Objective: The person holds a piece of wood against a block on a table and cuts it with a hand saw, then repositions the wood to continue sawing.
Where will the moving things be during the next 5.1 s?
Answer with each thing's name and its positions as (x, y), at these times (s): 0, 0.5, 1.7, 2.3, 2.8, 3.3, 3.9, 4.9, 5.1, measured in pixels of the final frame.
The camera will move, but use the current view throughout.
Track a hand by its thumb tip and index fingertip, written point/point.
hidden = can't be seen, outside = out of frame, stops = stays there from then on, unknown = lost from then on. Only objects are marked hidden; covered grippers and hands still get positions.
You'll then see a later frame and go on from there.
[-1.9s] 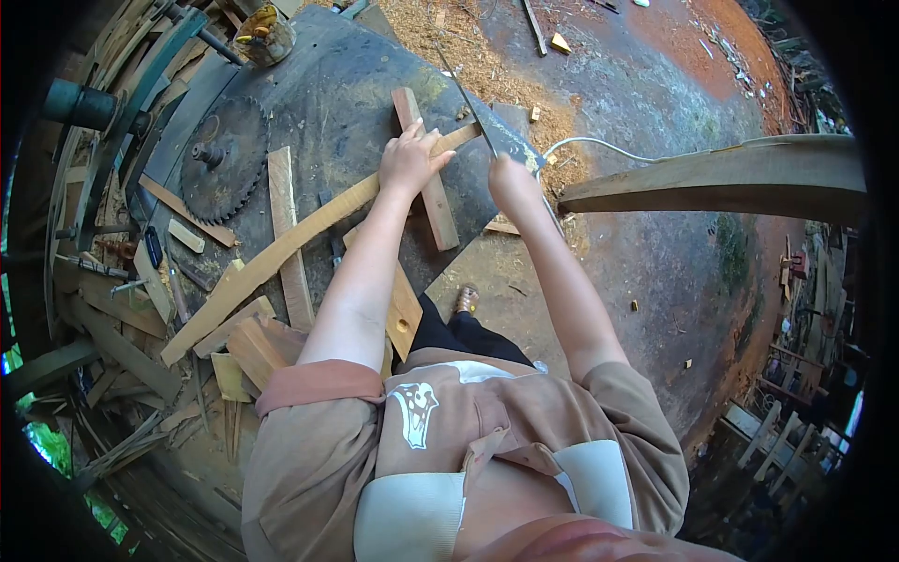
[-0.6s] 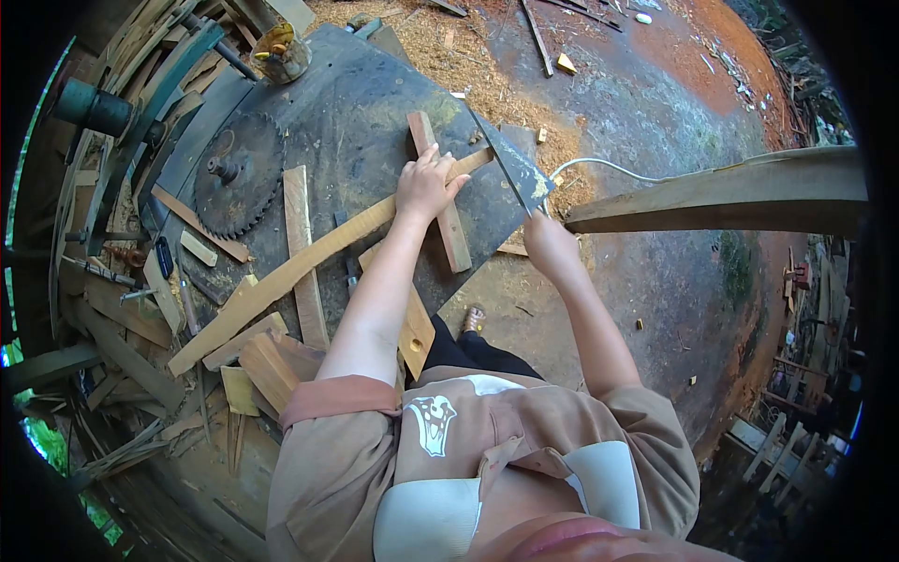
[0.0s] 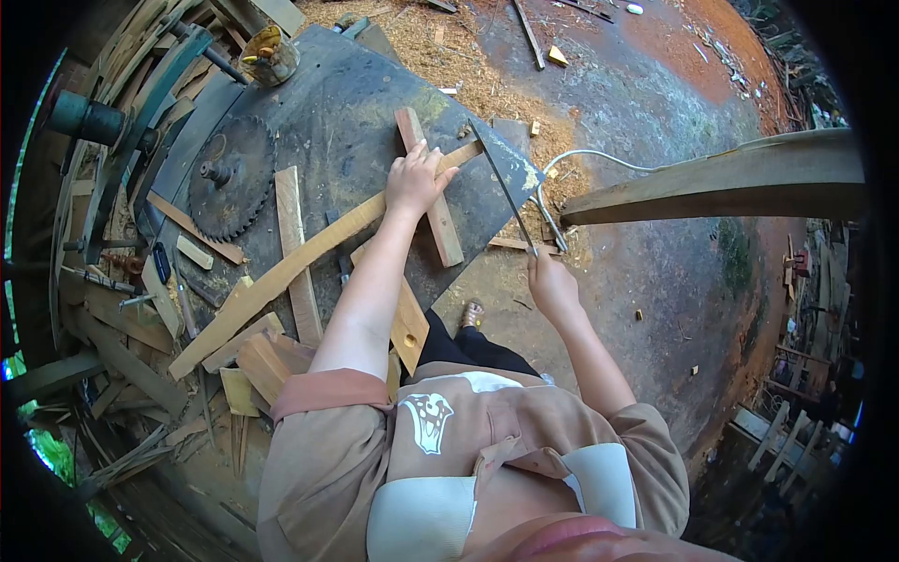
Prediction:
hand saw with narrow metal blade: (503, 187) (469, 123) (504, 192) (480, 142) (480, 139) (501, 189) (477, 135) (501, 187) (497, 184)
right hand: (531, 255)/(536, 260) (497, 174)/(499, 180) (529, 263)/(534, 269) (506, 205)/(511, 212) (509, 193)/(511, 199) (527, 258)/(531, 260) (506, 200)/(509, 202) (523, 256)/(529, 261) (519, 254)/(526, 257)

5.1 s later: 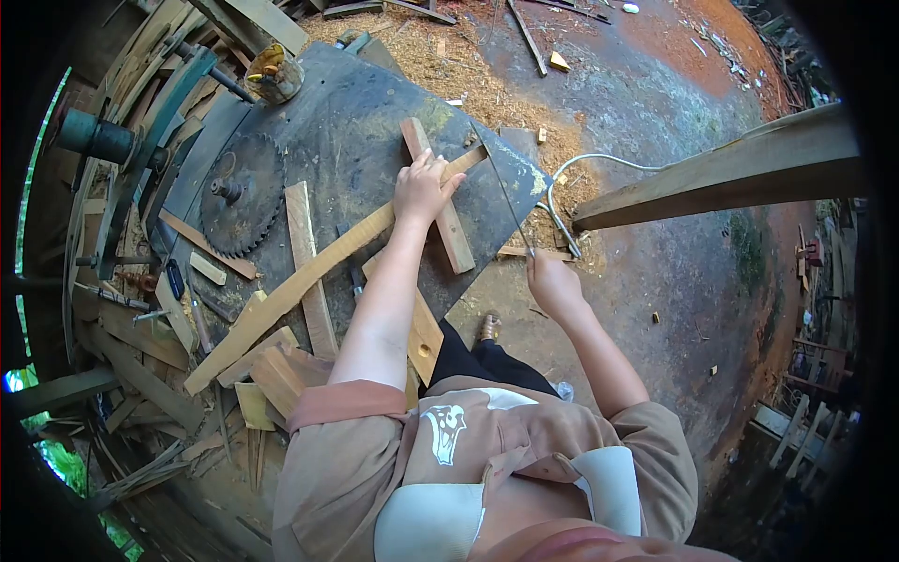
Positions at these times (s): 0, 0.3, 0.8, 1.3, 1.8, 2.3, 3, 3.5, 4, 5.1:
hand saw with narrow metal blade: (504, 190) (506, 175) (481, 138) (478, 138) (504, 173) (497, 166) (498, 168) (476, 134) (512, 195) (472, 125)
right hand: (530, 258)/(537, 261) (540, 233)/(546, 243) (512, 196)/(516, 203) (510, 187)/(513, 189) (539, 241)/(545, 246) (527, 227)/(534, 237) (527, 228)/(532, 236) (509, 186)/(514, 194) (545, 265)/(550, 271) (501, 181)/(506, 189)

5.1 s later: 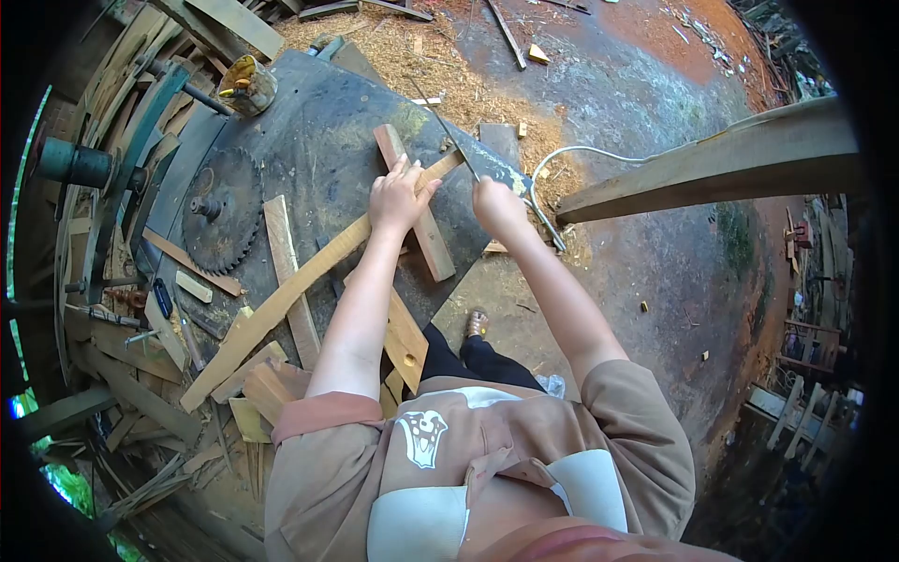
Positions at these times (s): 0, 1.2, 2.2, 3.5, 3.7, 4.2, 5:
hand saw with narrow metal blade: (447, 131) (461, 154) (455, 142) (490, 206) (486, 192) (449, 136) (488, 201)
right hand: (478, 187)/(484, 194) (489, 208)/(500, 218) (481, 201)/(488, 208) (523, 277)/(532, 285) (519, 255)/(528, 266) (482, 194)/(486, 199) (522, 262)/(532, 275)

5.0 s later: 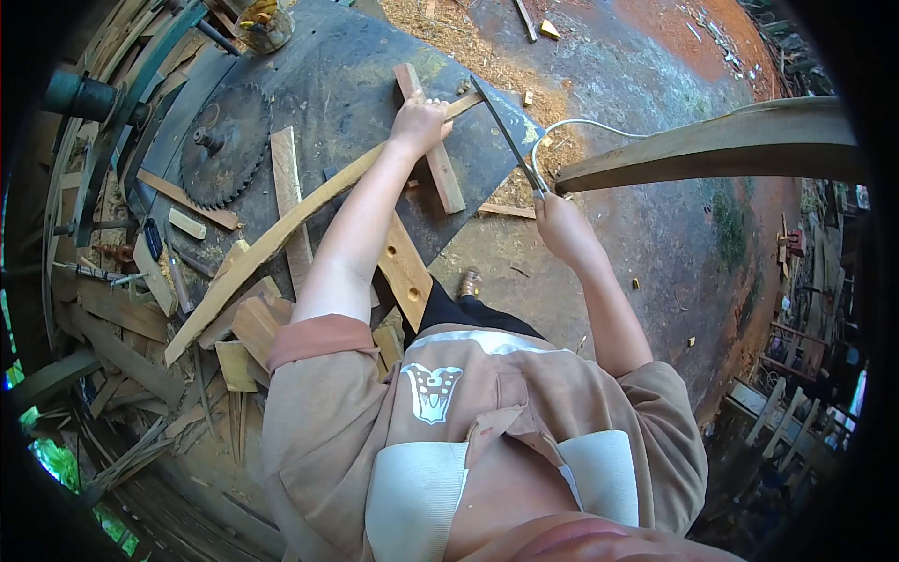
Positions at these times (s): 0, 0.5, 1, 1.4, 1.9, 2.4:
hand saw with narrow metal blade: (507, 136) (506, 132) (500, 119) (488, 101) (473, 80) (498, 114)
right hand: (538, 198)/(544, 214) (538, 195)/(543, 212) (533, 181)/(537, 195) (521, 156)/(524, 167) (501, 134)/(502, 142) (532, 169)/(538, 184)

